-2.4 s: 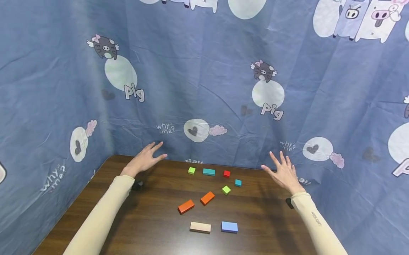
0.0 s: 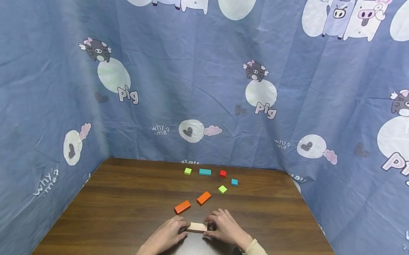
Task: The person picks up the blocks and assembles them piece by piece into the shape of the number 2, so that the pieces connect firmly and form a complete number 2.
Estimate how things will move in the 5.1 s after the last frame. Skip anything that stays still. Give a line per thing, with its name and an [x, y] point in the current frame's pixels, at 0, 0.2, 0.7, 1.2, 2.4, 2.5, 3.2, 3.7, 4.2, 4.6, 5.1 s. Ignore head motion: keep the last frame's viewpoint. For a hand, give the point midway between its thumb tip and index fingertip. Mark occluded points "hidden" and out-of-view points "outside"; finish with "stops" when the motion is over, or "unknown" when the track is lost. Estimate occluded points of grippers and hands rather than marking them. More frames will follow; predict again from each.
left hand: [183, 229] [183, 227] [186, 224] [186, 224] [182, 222] stops
right hand: [198, 227] [198, 228] [200, 226] [200, 224] [197, 220] [197, 220] [208, 212] [218, 211] [217, 223] stops

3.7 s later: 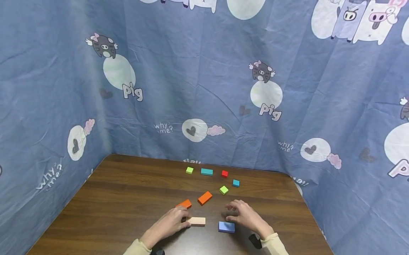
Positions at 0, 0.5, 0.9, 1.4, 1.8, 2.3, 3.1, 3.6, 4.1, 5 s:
light blue rectangular block: [226, 227] [226, 227] [226, 226] [227, 224] [226, 222] [223, 220] [217, 222] [215, 222] [212, 222] [211, 221]
right hand: [219, 211] [219, 224] [220, 225] [220, 222] [219, 220] [216, 219] [210, 220] [207, 220] [205, 221] [198, 221]

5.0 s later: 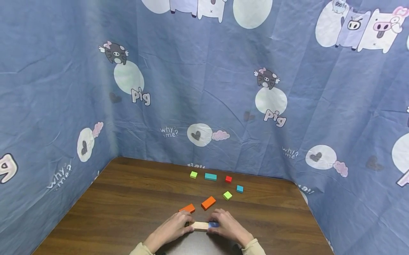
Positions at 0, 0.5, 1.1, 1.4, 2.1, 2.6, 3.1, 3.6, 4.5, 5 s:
left hand: [188, 225] [188, 225] [189, 223] [189, 212] [182, 201] [181, 204] [180, 209] stops

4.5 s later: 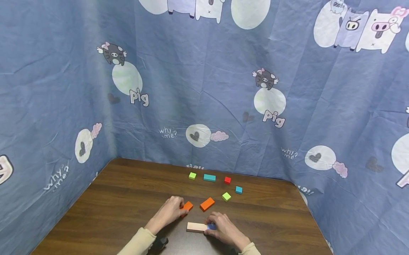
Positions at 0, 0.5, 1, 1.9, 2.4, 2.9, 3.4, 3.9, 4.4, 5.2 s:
left hand: [180, 209] [181, 209] [184, 211] [184, 214] stops
right hand: [199, 227] [199, 227] [199, 227] [199, 227] [199, 228] [198, 227] [201, 216] [205, 206] [207, 200] [203, 201]

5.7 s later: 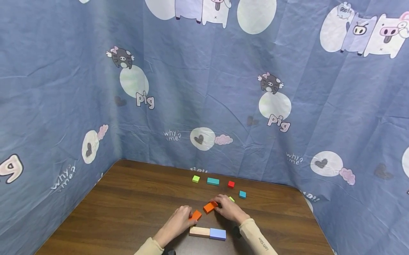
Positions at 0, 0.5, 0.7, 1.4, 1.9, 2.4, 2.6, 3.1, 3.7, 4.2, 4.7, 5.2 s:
right hand: [206, 203] [206, 202] [205, 203] [202, 204] [202, 204] [200, 204] [199, 204] [198, 204] [198, 205] [200, 203] [206, 200] [215, 195]

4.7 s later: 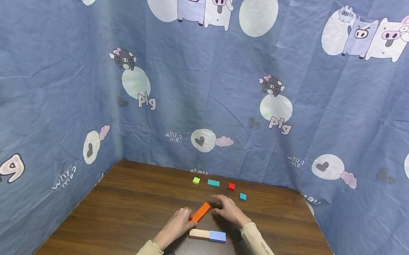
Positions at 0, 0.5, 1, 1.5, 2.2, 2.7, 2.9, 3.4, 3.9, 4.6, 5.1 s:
small lime green square block: [230, 203] [230, 203] [230, 203] [230, 203] [230, 203] [230, 202] [228, 202] [225, 202] [220, 202] [215, 202] [213, 202]
right hand: [206, 202] [215, 197] [223, 196] [226, 198] [225, 201] [225, 203] [224, 202] [220, 202] [215, 202] [211, 201] [208, 202]

